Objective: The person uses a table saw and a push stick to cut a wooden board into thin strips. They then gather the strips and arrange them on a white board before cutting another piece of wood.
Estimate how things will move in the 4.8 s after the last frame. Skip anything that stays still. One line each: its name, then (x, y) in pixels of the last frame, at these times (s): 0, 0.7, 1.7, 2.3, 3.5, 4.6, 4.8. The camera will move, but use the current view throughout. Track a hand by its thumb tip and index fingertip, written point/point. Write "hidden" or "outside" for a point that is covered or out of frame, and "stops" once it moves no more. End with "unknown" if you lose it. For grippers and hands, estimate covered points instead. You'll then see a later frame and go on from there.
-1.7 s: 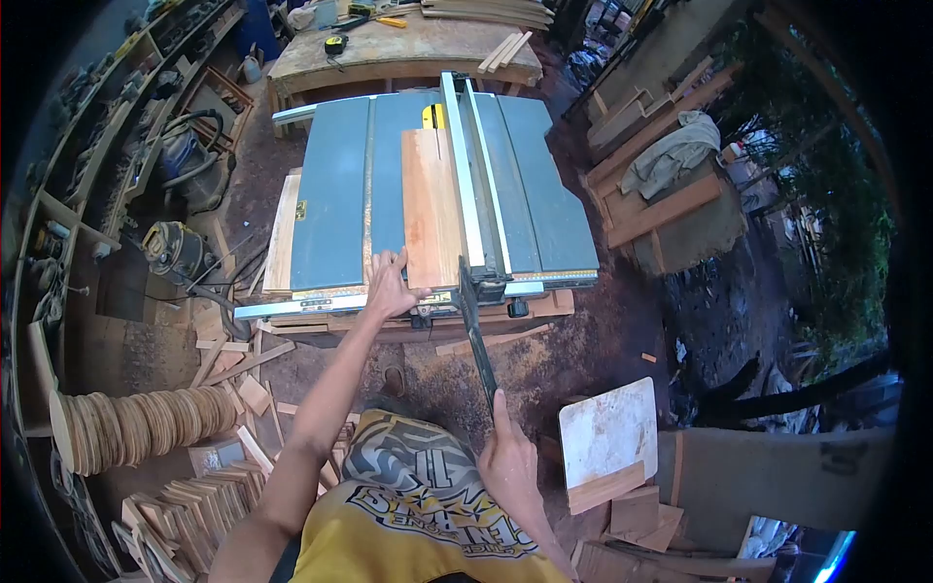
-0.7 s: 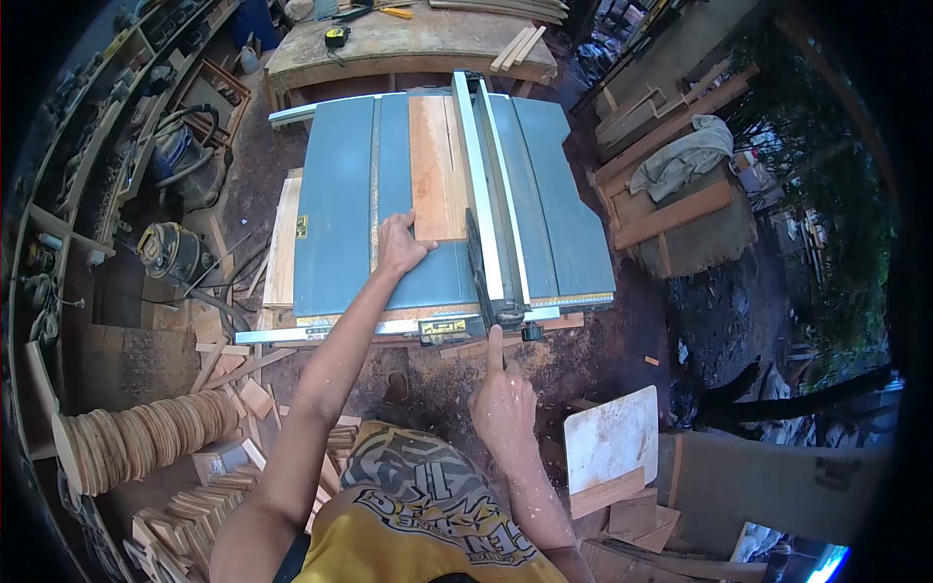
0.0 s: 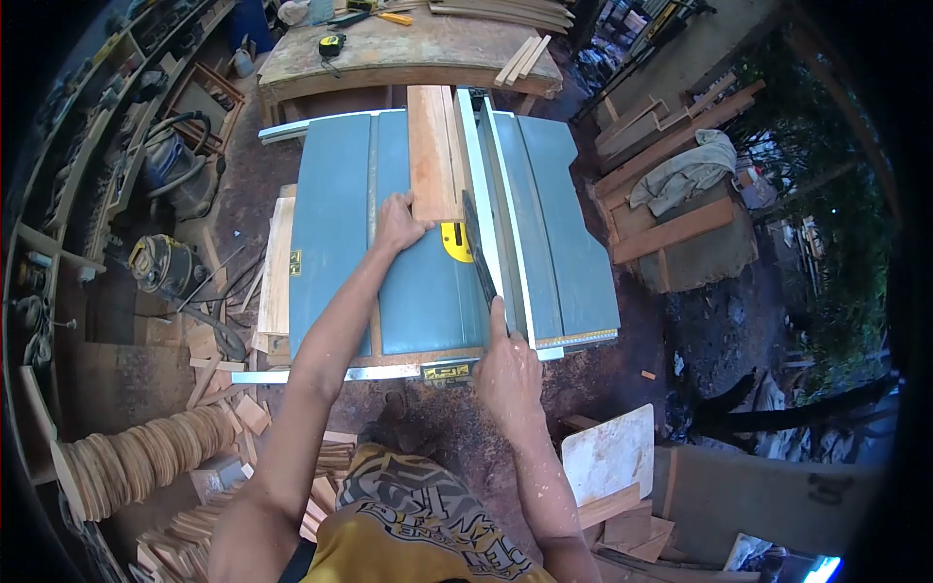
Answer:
black push stick: (480, 259) (465, 157) (493, 30) (507, 17) (491, 440) (510, 442) (514, 444)
reddish wooden board: (434, 152) (425, 117) (374, 165) (348, 261) (465, 371) (456, 304) (456, 290)
thin wooden strip: (456, 152) (443, 91) (496, 55) (508, 59) stops
left hand: (433, 226)/(409, 194) (429, 182)/(416, 139) (393, 253)/(362, 209) (364, 371)/(309, 325) (478, 463)/(438, 421) (470, 403)/(428, 350) (471, 389)/(429, 334)
right hand: (495, 360)/(509, 305) (485, 213)/(488, 178) (497, 39)/(498, 34) (570, 73)/(554, 41) (510, 514)/(518, 479) (527, 515)/(536, 483) (532, 518)/(540, 487)

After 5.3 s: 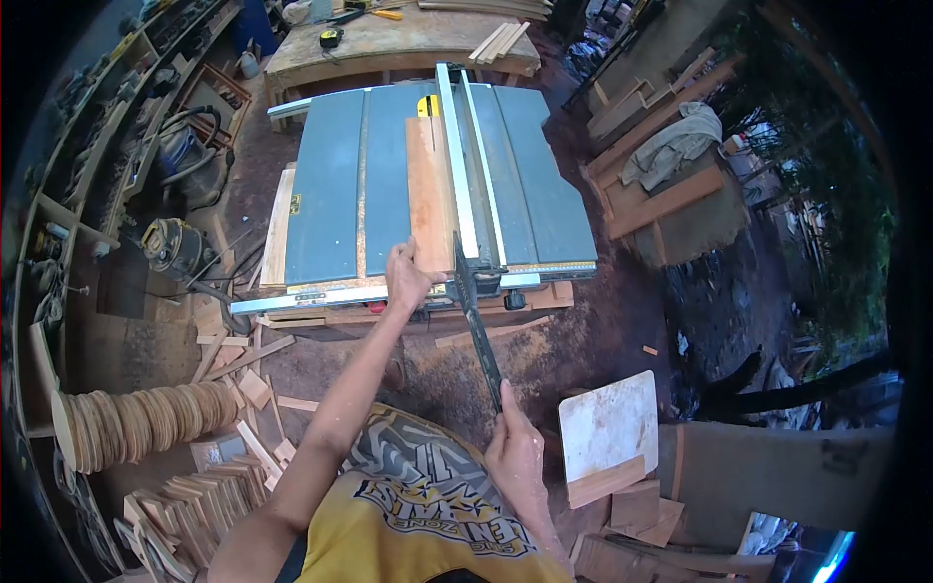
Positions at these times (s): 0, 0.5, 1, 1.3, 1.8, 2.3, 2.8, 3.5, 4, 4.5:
black push stick: (477, 328) (470, 329) (462, 290) (458, 267) (452, 224) (446, 184) (438, 142) (427, 64) (398, 30) outside
reddish wooden board: (430, 189) (428, 186) (426, 167) (424, 153) (421, 130) (414, 107) (413, 98) (359, 141) (353, 155) (334, 183)
thin wooden strip: hidden hidden hidden hidden hidden (429, 108) (423, 84) (409, 38) (397, 32) (366, 35)
left hand: (443, 279)/(406, 238) (425, 268)/(402, 230) (422, 247)/(402, 224) (424, 230)/(407, 217) (420, 206)/(406, 196) (417, 175)/(407, 163) (414, 141)/(405, 140) (343, 198)/(335, 183) (359, 223)/(329, 201) (326, 261)/(304, 244)
right hand: (501, 423)/(511, 382) (493, 429)/(500, 383) (476, 389)/(490, 336) (470, 370)/(484, 315) (459, 323)/(473, 269) (458, 265)/(469, 220) (456, 208)/(463, 172) (447, 79)/(444, 68) (404, 37)/(409, 39) (432, 10)/(432, 4)

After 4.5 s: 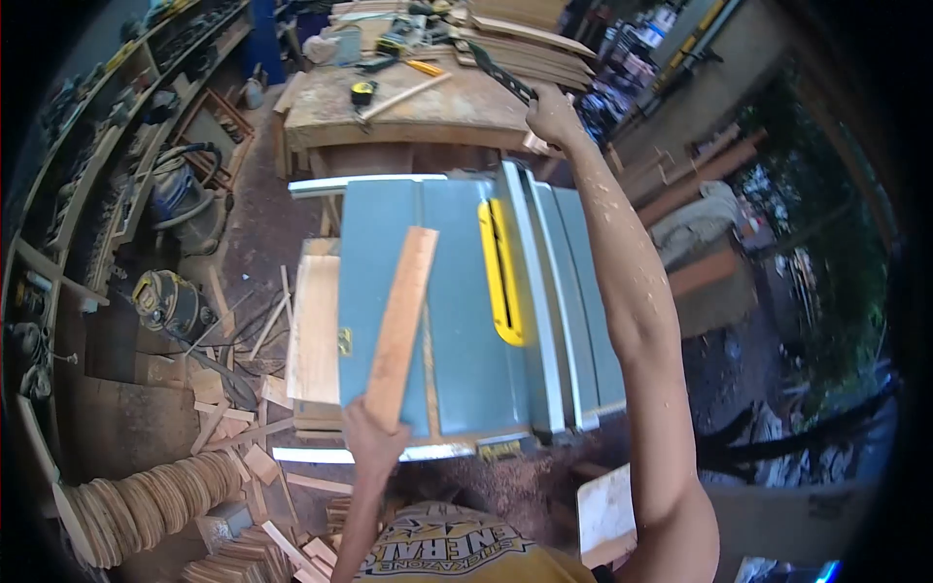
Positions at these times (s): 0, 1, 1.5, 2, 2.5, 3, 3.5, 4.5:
black push stick: (503, 76) (569, 513) (568, 501) (568, 489) (572, 507) (577, 506) (567, 500) (562, 447)
reddish wooden board: (401, 328) (527, 458) (527, 444) (527, 426) (522, 398) (521, 373) (520, 351) (531, 324)
left hand: (401, 427)/(370, 404) (528, 532)/(506, 494) (527, 519)/(505, 481) (527, 504)/(504, 464) (526, 480)/(499, 437) (528, 457)/(495, 408) (525, 434)/(495, 385) (498, 376)/(494, 369)
right hand: (533, 108)/(528, 97) (565, 573)/(576, 542) (562, 564)/(575, 532) (564, 555)/(576, 522) (576, 568)/(590, 539) (584, 568)/(593, 540) (569, 569)/(585, 533) (564, 528)/(579, 483)

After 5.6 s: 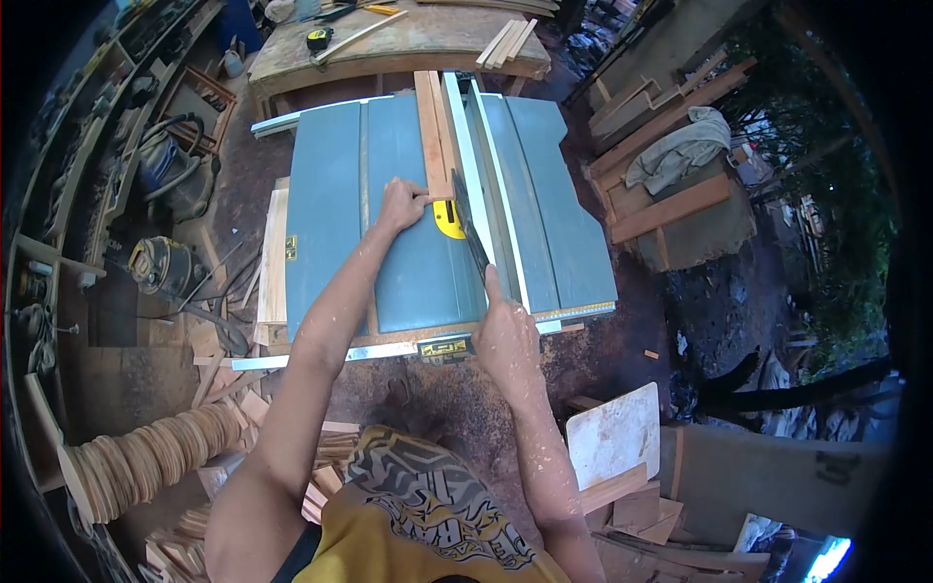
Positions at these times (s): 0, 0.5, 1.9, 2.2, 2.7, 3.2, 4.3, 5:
black push stick: (471, 233) (461, 169) outside outside (495, 415) (501, 407) (496, 389) (500, 403)
reddish wooden board: (432, 134) (413, 102) (324, 232) (337, 310) (463, 359) (472, 341) (468, 311) (473, 350)
thin wooden strip: (445, 131) (435, 93) (391, 44) stops
left hand: (429, 198)/(427, 193) (407, 150)/(394, 138) (314, 317)/(297, 305) (359, 408)/(327, 376) (479, 454)/(448, 406) (488, 432)/(462, 382) (485, 409)/(458, 358) (491, 448)/(464, 402)
right hand: (491, 323)/(502, 273) (485, 231)/(486, 194) outside outside (516, 485)/(524, 451) (511, 479)/(523, 443) (511, 468)/(523, 431) (511, 491)/(521, 448)

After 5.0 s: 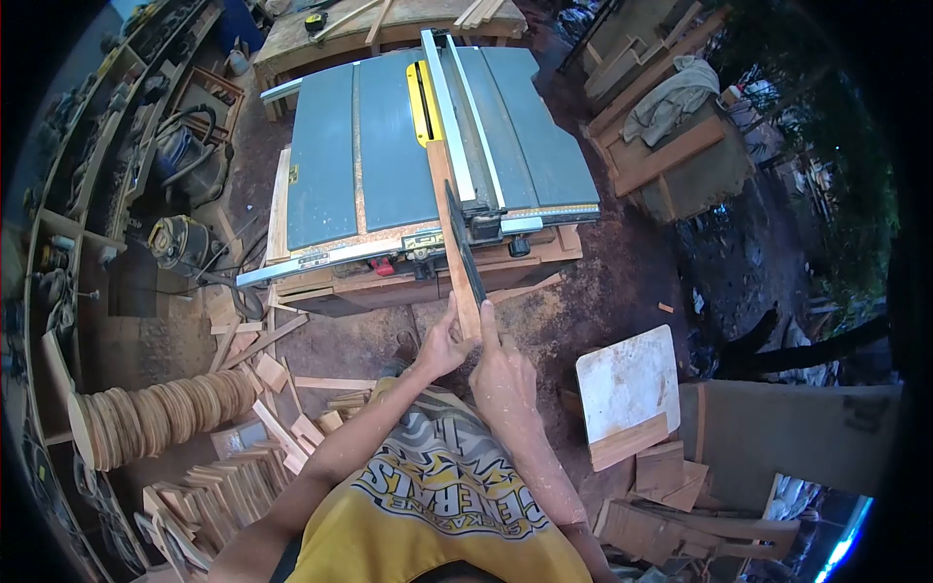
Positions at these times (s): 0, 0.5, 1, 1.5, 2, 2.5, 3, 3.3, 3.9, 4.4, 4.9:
black push stick: (466, 255) (468, 255) (463, 234) (461, 218) (450, 214) (454, 221) (452, 210) (448, 194) (442, 166) (437, 151) (452, 189)
reddish wooden board: (452, 236) (451, 228) (450, 225) (448, 220) (447, 218) (446, 220) (445, 213) (444, 200) (435, 175) (432, 162) (437, 155)
left hand: (477, 341)/(448, 291) (477, 324)/(446, 276) (474, 324)/(445, 274) (464, 322)/(449, 279) (465, 321)/(447, 282) (465, 325)/(454, 285) (465, 310)/(455, 276) (461, 296)/(451, 261) (457, 269)/(443, 238) (451, 269)/(442, 234) (454, 242)/(438, 213)
right hand: (489, 362)/(494, 308) (496, 359)/(500, 302) (485, 330)/(494, 275) (482, 296)/(492, 246) (469, 300)/(481, 251) (465, 314)/(480, 263) (463, 299)/(478, 252) (459, 275)/(477, 230) (454, 236)/(470, 200) (456, 207)/(464, 184) (481, 275)/(488, 222)

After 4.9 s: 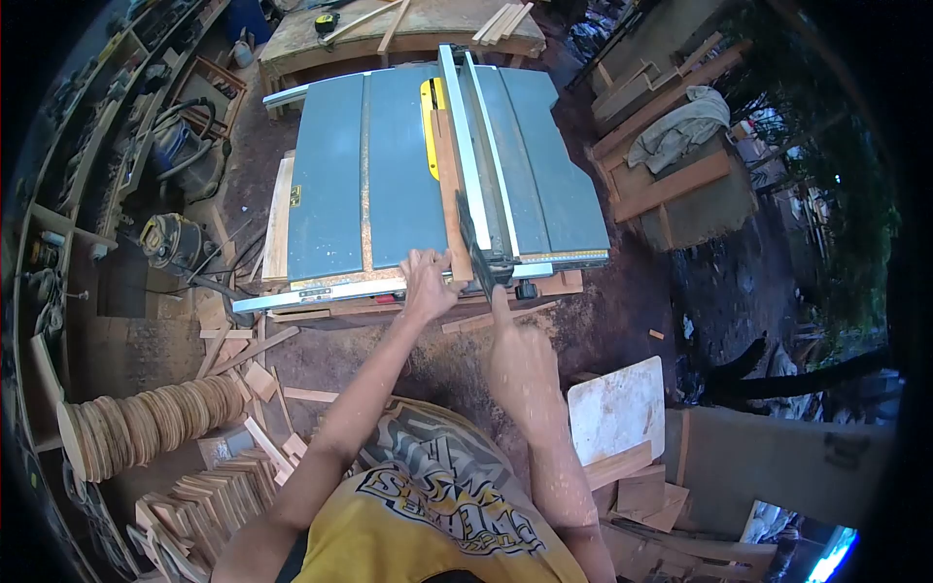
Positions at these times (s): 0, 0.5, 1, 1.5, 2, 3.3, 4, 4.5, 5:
black push stick: (475, 251) (485, 303) (479, 284) (475, 258) (467, 219) (446, 155) (442, 133) (435, 124) (439, 123)
reddish wooden board: (452, 192) (451, 180) (452, 164) (448, 147) (442, 124) (415, 79) (410, 77) (388, 90) (395, 93)
left hand: (463, 287)/(449, 255) (455, 270)/(447, 237) (452, 249)/(444, 243) (446, 225)/(443, 222) (443, 205)/(426, 201) (384, 296)/(409, 295) (333, 280)/(356, 277) (337, 316)/(360, 308) (359, 300)/(381, 291)
right hand: (500, 346)/(510, 289) (508, 413)/(519, 352) (494, 399)/(509, 337) (488, 368)/(502, 306) (478, 320)/(493, 265) (468, 230)/(475, 189) (467, 185)/(470, 153) (467, 148)/(459, 128) (471, 141)/(462, 126)

